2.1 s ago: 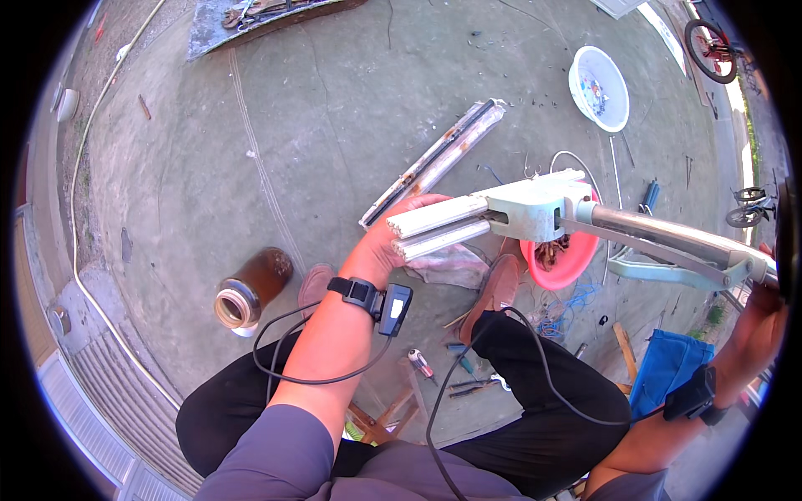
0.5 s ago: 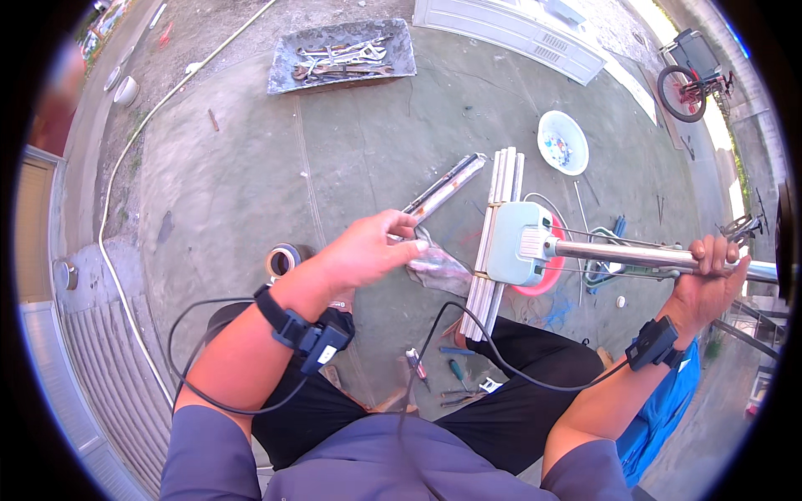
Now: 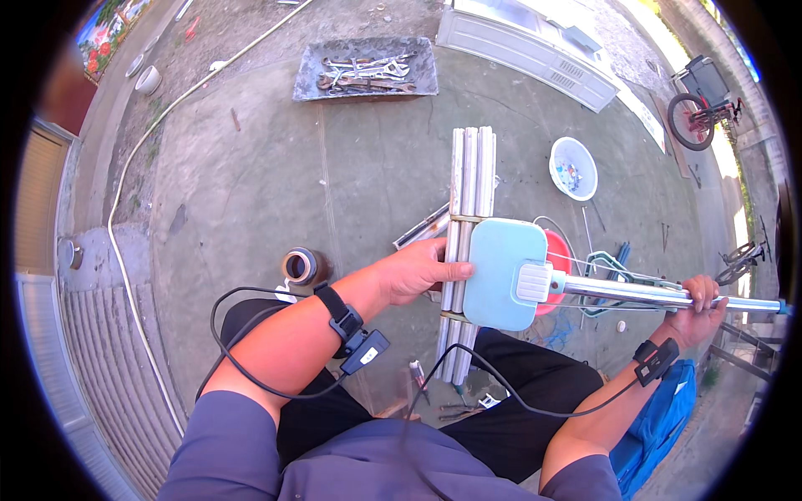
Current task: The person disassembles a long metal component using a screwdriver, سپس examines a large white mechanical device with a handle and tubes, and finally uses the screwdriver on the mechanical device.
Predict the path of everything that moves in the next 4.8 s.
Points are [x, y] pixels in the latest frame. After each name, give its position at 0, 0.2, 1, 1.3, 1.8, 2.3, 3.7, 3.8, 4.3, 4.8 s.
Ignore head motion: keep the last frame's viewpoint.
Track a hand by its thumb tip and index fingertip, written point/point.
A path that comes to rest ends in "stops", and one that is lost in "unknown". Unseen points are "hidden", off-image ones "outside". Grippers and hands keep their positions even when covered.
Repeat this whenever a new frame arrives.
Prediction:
sponge mop with pale blue head and metal handle: [554, 282] [553, 280] [554, 253] [561, 256] [560, 255] [559, 252] [546, 250] [545, 253] [543, 246] [529, 240]
clear jar of brown tea: [306, 267] [306, 267] [306, 267] [306, 267] [306, 267] [306, 267] [307, 267] [309, 267] [270, 275] [211, 317]
left hand: [474, 267]/[479, 251] [466, 264]/[476, 250] [434, 241]/[427, 219] [459, 238]/[469, 233] [450, 238]/[460, 231] [454, 236]/[461, 221] [303, 285]/[295, 252] [307, 285]/[299, 252] [258, 293]/[237, 267] [203, 326]/[179, 314]
right hand: [723, 295]/[715, 297] [721, 293]/[712, 295] [726, 285]/[718, 282] [719, 284]/[711, 283] [715, 281]/[708, 282] [712, 280]/[704, 282] [712, 251]/[707, 255] [709, 247]/[705, 252] [703, 230]/[699, 234] [695, 214]/[690, 219]

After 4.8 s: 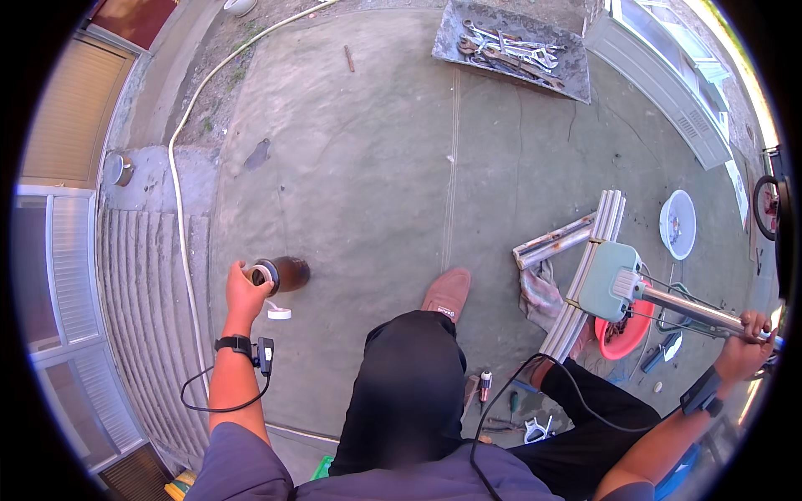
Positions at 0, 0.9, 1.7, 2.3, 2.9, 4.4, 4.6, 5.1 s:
sponge mop with pale blue head and metal handle: [639, 291] [685, 288] [651, 277] [610, 264] [632, 264] [566, 240] [564, 236] [566, 225]
stars-and-stripes screwdriver: [485, 388] [485, 388] [485, 388] [485, 388] [481, 380] [522, 444] [528, 456] [555, 493]
left hand: [268, 284]/[240, 263] [543, 248]/[548, 187] [673, 264]/[673, 232] [667, 220]/[653, 181] [643, 253]/[643, 219] [605, 182]/[590, 154] [611, 176]/[594, 145] [616, 181]/[600, 116]
right hand: [767, 329]/[761, 331] [745, 244]/[734, 234] [741, 373]/[747, 351] [568, 456]/[575, 448] [463, 405]/[468, 385] [514, 448]/[513, 448] [521, 464]/[516, 463] [552, 500]/[550, 498]

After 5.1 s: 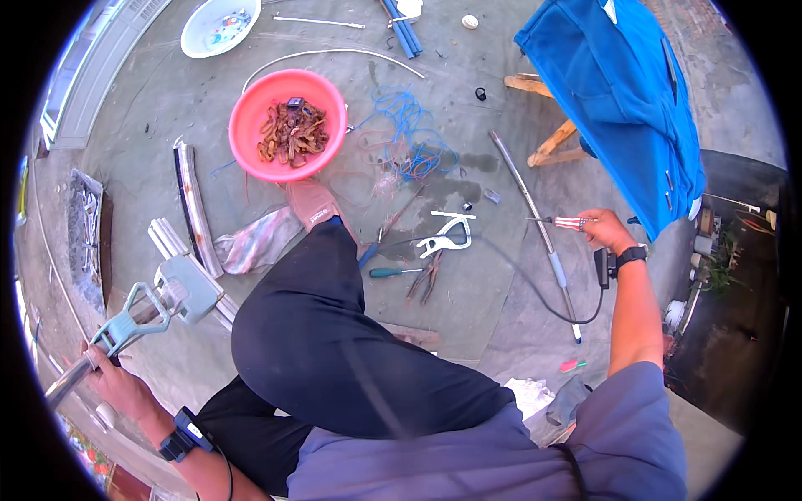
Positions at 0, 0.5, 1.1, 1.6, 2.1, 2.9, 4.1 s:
sponge mop with pale blue head and metal handle: [140, 316] [142, 331] [144, 322] [140, 320] [141, 322] [140, 328] [179, 198]
stars-and-stripes screwdriver: [566, 223] [483, 246] [432, 210] [430, 193] [415, 157] hidden [113, 342]
left hand: [90, 346]/[74, 348] [92, 366]/[77, 361] [88, 358]/[81, 345] [87, 357]/[80, 343] [89, 360]/[83, 346] [91, 365]/[83, 349] [194, 227]/[184, 226]
right hand: [579, 226]/[577, 222] [496, 243]/[492, 234] [448, 205]/[450, 207] [432, 198]/[441, 186] [416, 164]/[421, 161] [417, 169]/[423, 165] [84, 279]/[73, 257]

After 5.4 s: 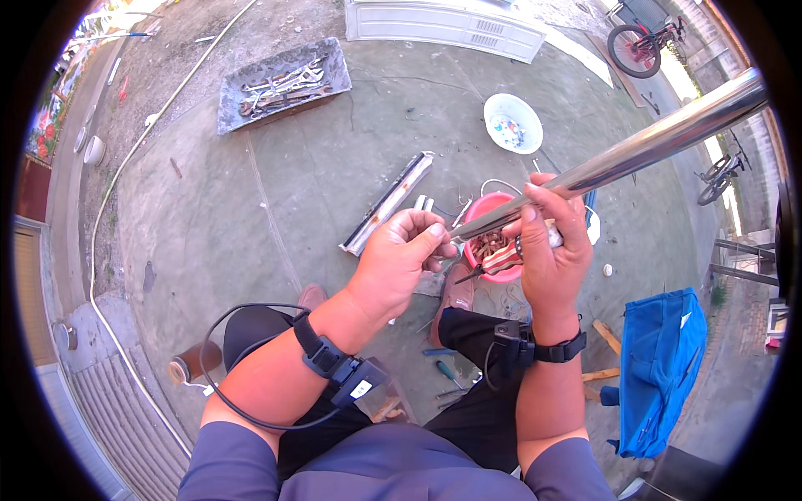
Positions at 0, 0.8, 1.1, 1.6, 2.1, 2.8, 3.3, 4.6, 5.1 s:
sponge mop with pale blue head and metal handle: [501, 215] [505, 223] [507, 221] [505, 220] [507, 218] [513, 220] [568, 171] [443, 205] [394, 160]
stars-and-stripes screwdriver: [506, 256] [540, 232] [539, 231] [536, 229] [539, 229] [546, 228] [515, 223] [294, 186] [241, 180]
left hand: [439, 227]/[440, 224] [450, 255]/[457, 251] [450, 255]/[458, 252] [446, 250]/[451, 245] [447, 252]/[453, 251] [435, 240]/[437, 231] [496, 244]/[514, 202] [290, 202]/[276, 146] [236, 190]/[220, 146]
right hand: [526, 212]/[529, 191] [594, 185]/[590, 166] [592, 184]/[587, 165] [590, 184]/[586, 166] [593, 190]/[585, 168] [600, 190]/[594, 170] [539, 183]/[539, 159] [478, 170]/[492, 127] outside

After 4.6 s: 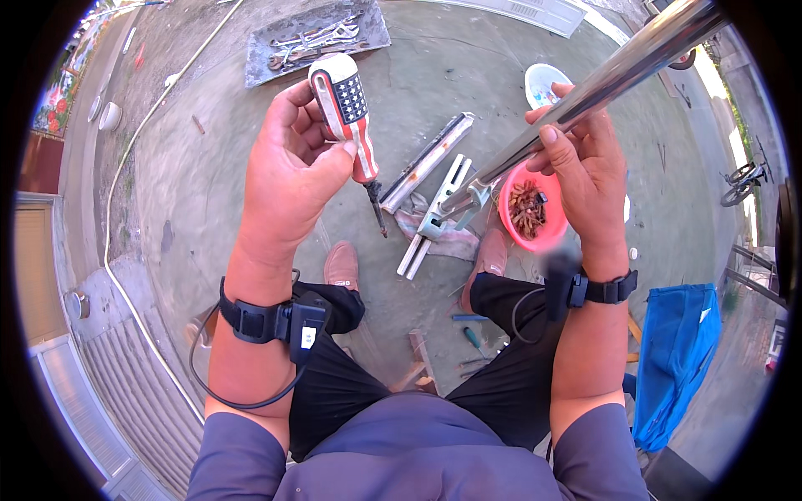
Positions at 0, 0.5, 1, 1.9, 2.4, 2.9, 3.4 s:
sponge mop with pale blue head and metal handle: [508, 159] [466, 105] [395, 86] [385, 82] [396, 88] [430, 103] [468, 116]
stars-and-stripes screwdriver: [351, 125] [286, 117] [260, 117] [254, 124] [254, 126] [268, 129] [292, 141]
left hand: [347, 140]/[330, 82] [282, 126]/[262, 82] [256, 131]/[238, 88] [252, 138]/[230, 98] [253, 138]/[233, 99] [267, 145]/[248, 104] [296, 156]/[279, 114]
right hand: [547, 127]/[559, 88] outside outside outside outside [450, 15]/[439, 5] [511, 43]/[496, 25]

